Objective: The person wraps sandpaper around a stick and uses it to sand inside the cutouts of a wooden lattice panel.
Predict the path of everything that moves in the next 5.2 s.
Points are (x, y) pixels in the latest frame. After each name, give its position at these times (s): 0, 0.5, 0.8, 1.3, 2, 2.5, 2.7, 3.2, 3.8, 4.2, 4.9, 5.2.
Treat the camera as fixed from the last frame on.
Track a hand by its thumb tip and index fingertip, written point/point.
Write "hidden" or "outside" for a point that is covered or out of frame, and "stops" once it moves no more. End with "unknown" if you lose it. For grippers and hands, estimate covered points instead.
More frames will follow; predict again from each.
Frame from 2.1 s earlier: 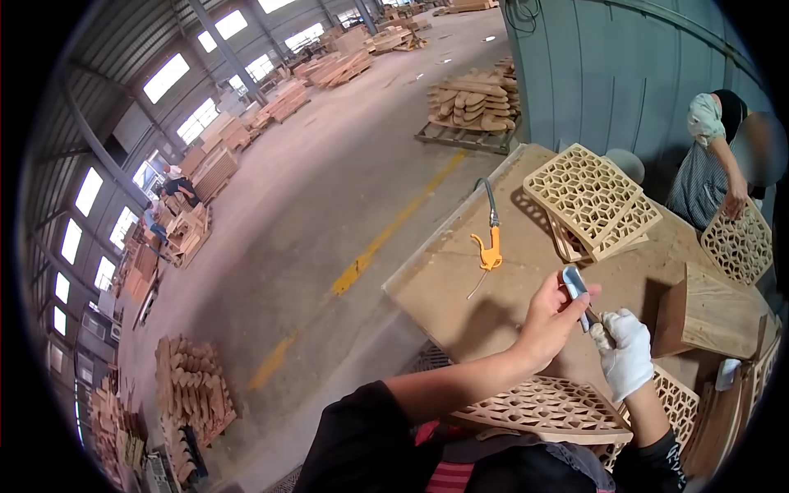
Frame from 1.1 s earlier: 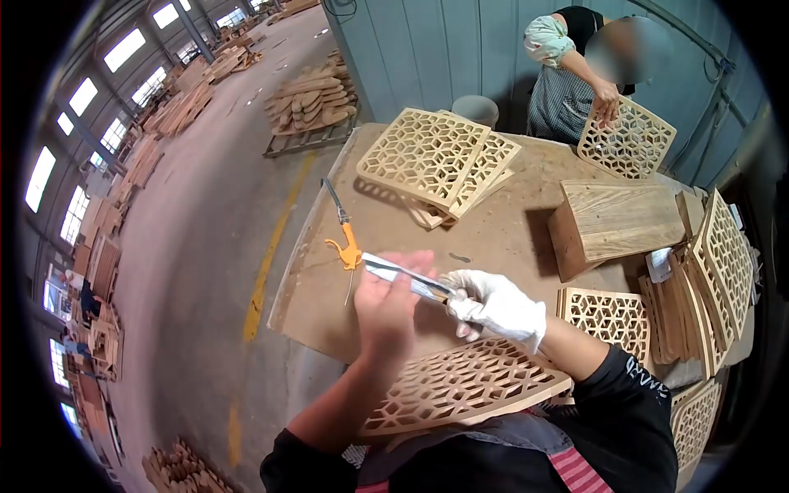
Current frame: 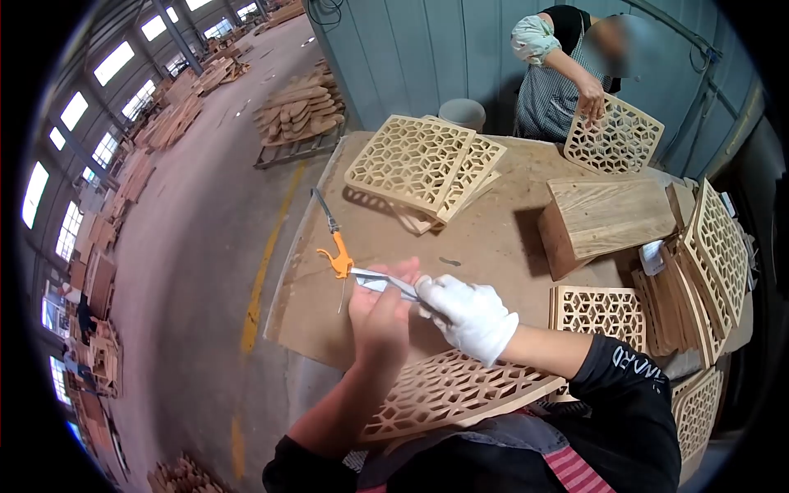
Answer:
light blue sandpaper: (381, 285) (390, 284) (395, 285) (393, 283) (397, 284) (394, 283) (401, 278) (531, 237) (544, 263) (527, 262) (513, 248) (505, 251)
thin sanding stick: (422, 301) (431, 298) (434, 302) (438, 307) (435, 305) (428, 299) (432, 293) (549, 268) (560, 284) (540, 277) (537, 262) (512, 258)
wooden lattice panel: (455, 392) (455, 392) (455, 392) (455, 392) (455, 392) (455, 392) (455, 392) (467, 379) (436, 309) (438, 293) (443, 295) (445, 292)
left hand: (396, 282)/(387, 266) (402, 283)/(393, 269) (406, 283)/(401, 273) (408, 283)/(402, 276) (412, 289)/(402, 276) (417, 288)/(409, 278) (417, 291)/(408, 274) (458, 420)/(468, 394) (426, 301)/(422, 288) (446, 297)/(435, 279) (462, 292)/(450, 275) (462, 289)/(450, 275)
right hand: (428, 310)/(425, 295) (431, 301)/(433, 293) (432, 297)/(436, 299) (432, 291)/(435, 298) (437, 304)/(439, 323) (422, 296)/(439, 313) (429, 293)/(437, 308) (550, 261)/(541, 269) (559, 290)/(554, 275) (542, 286)/(542, 282) (523, 265)/(528, 262) (517, 271)/(517, 268)

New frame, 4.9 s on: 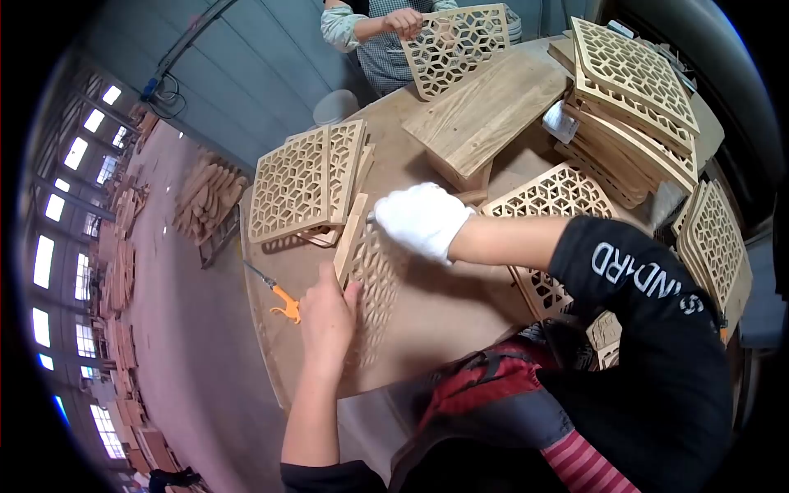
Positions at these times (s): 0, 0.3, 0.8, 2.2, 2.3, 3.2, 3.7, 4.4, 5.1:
light blue sandpaper: (374, 218) (368, 226) (372, 218) (347, 210) (378, 221) (438, 272) (446, 272) (463, 194) (453, 203)
thin sanding stick: (407, 214) (379, 227) (383, 220) (405, 223) (419, 232) (463, 277) (467, 280) (481, 218) (472, 224)
wooden lattice panel: (364, 290) (361, 287) (360, 285) (364, 291) (364, 287) (365, 280) (352, 281) (321, 233) (328, 249)
left hand: (355, 286)/(335, 278) (353, 283)/(335, 278) (354, 283)/(336, 275) (357, 280)/(337, 271) (355, 277)/(335, 269) (342, 276)/(325, 264) (313, 315)/(302, 306) (280, 333)/(264, 316) (292, 341)/(280, 330)
right hand: (392, 227)/(399, 219) (389, 236)/(394, 231) (391, 230)/(395, 228) (389, 232)/(387, 223) (404, 240)/(401, 231) (462, 280)/(456, 273) (469, 282)/(464, 277) (485, 217)/(475, 216) (476, 223)/(465, 219)

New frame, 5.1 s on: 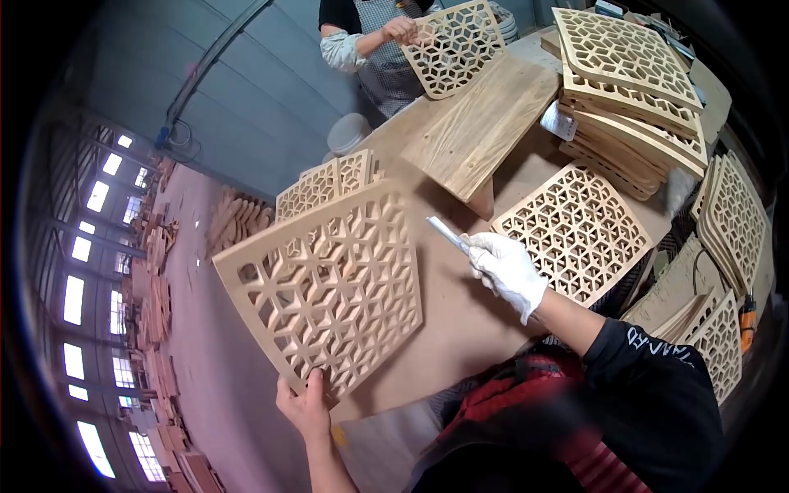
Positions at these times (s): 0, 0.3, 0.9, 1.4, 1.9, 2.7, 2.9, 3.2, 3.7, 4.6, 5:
light blue sandpaper: (448, 233) (444, 243) (448, 235) (456, 242) (456, 243) (451, 269) (451, 270) (449, 285) (431, 335) (402, 340) (403, 319)
thin sanding stick: (469, 251) (465, 260) (469, 255) (475, 260) (475, 260) (471, 282) (471, 283) (468, 297) (457, 338) (438, 345) (443, 320)
wooden lattice panel: (338, 288) (353, 302) (407, 323) (415, 332) (418, 332) (380, 331) (378, 330) (377, 338) (357, 344) (380, 316) (376, 309)
left hand: (313, 370)/(302, 361) (312, 366)/(316, 361) (338, 366)/(356, 359) (348, 370)/(366, 363) (354, 374)/(372, 365) (342, 383)/(341, 381) (341, 385)/(343, 378) (330, 378)/(337, 371) (333, 356)/(337, 356) (335, 327)/(332, 311) (341, 289)/(348, 286)
right hand: (471, 251)/(462, 247) (467, 257)/(459, 254) (471, 258)/(462, 252) (476, 260)/(467, 258) (476, 260)/(468, 258) (469, 280)/(466, 284) (469, 282)/(467, 287) (464, 295)/(467, 301) (456, 338)/(456, 334) (417, 348)/(417, 344) (420, 325)/(419, 318)

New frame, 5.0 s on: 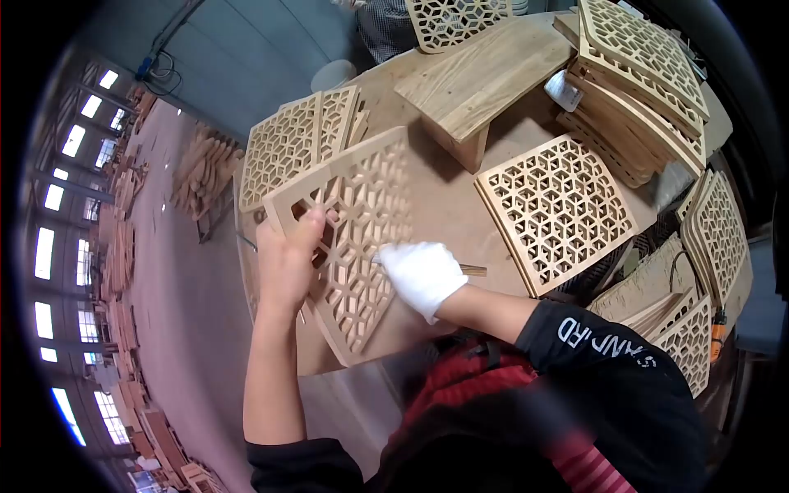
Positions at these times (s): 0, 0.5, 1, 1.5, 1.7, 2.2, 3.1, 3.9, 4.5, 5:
light blue sandpaper: (377, 259) (381, 241) (382, 230) (393, 233) (391, 234) (431, 252) (387, 227) (390, 235) (411, 239) (400, 232)
thin sanding stick: (422, 265) (421, 252) (423, 240) (435, 245) (433, 248) (463, 261) (427, 241) (429, 248) (446, 253) (437, 242)
wooden lattice panel: (351, 238) (350, 216) (367, 203) (375, 197) (377, 198) (367, 203) (381, 191) (377, 195) (385, 194) (376, 192)
left hand: (313, 208)/(321, 207) (314, 165)/(322, 172) (342, 153)/(345, 159) (350, 148)/(353, 158) (351, 148)/(353, 157) (329, 154)/(330, 155) (360, 145)/(358, 151) (350, 157)/(347, 156) (354, 151)/(351, 152) (350, 150)/(347, 151)
right hand: (396, 268)/(396, 260) (405, 252)/(401, 246) (399, 246)/(399, 240) (413, 249)/(412, 243) (409, 252)/(408, 245) (450, 260)/(456, 263) (403, 240)/(403, 239) (402, 247)/(403, 245) (432, 251)/(437, 251) (416, 243)/(415, 241)

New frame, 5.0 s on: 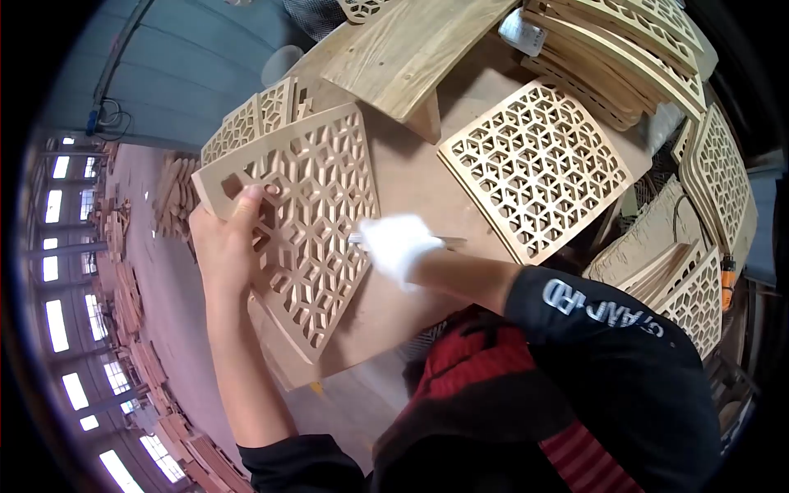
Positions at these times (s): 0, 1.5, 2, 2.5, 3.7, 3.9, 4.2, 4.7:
light blue sandpaper: (356, 239) (407, 245) (354, 232) (348, 237) (342, 291) (348, 295) (343, 294) (365, 304)
thin sanding stick: (399, 240) (440, 250) (393, 238) (388, 240) (369, 291) (366, 297) (361, 294) (378, 303)
wooden lattice panel: (302, 222) (305, 222) (304, 219) (289, 220) (282, 264) (276, 269) (274, 272) (289, 283)
left hand: (257, 187)/(259, 184) (249, 193)/(249, 187) (254, 189)/(255, 185) (249, 203)/(248, 195) (231, 264)/(227, 253) (223, 266)/(221, 257) (222, 273)/(221, 261) (229, 296)/(228, 283)
right hand: (376, 248)/(376, 244) (427, 252)/(436, 250) (368, 245)/(371, 243) (366, 242)/(373, 240) (356, 296)/(361, 290) (363, 298)/(369, 297) (346, 293)/(359, 295) (368, 305)/(374, 303)

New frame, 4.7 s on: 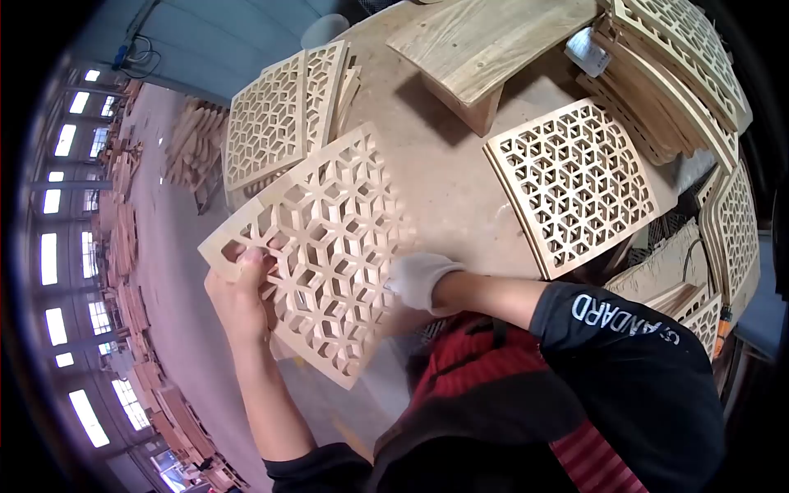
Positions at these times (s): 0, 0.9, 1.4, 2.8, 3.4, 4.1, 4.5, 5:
light blue sandpaper: (388, 285) (414, 295) (411, 292) (436, 263) (417, 269) (412, 269) (414, 269) (422, 248)
thin sanding stick: (402, 286) (431, 299) (425, 295) (457, 268) (433, 274) (427, 272) (430, 274) (443, 255)
wooden lattice panel: (322, 249) (360, 259) (364, 258) (372, 249) (365, 243) (372, 236) stops
left hand: (252, 252)/(252, 238) (322, 270)/(304, 259) (320, 283)/(308, 270) (307, 258)/(290, 239) (307, 254)/(296, 242) (310, 238)/(295, 224) (314, 236)/(297, 219) (315, 236)/(302, 223)
right hand: (392, 286)/(397, 285) (428, 298)/(430, 300) (417, 293)/(423, 294) (462, 269)/(468, 272) (431, 275)/(436, 276) (422, 272)/(425, 271) (425, 270)/(432, 273) (443, 257)/(445, 254)

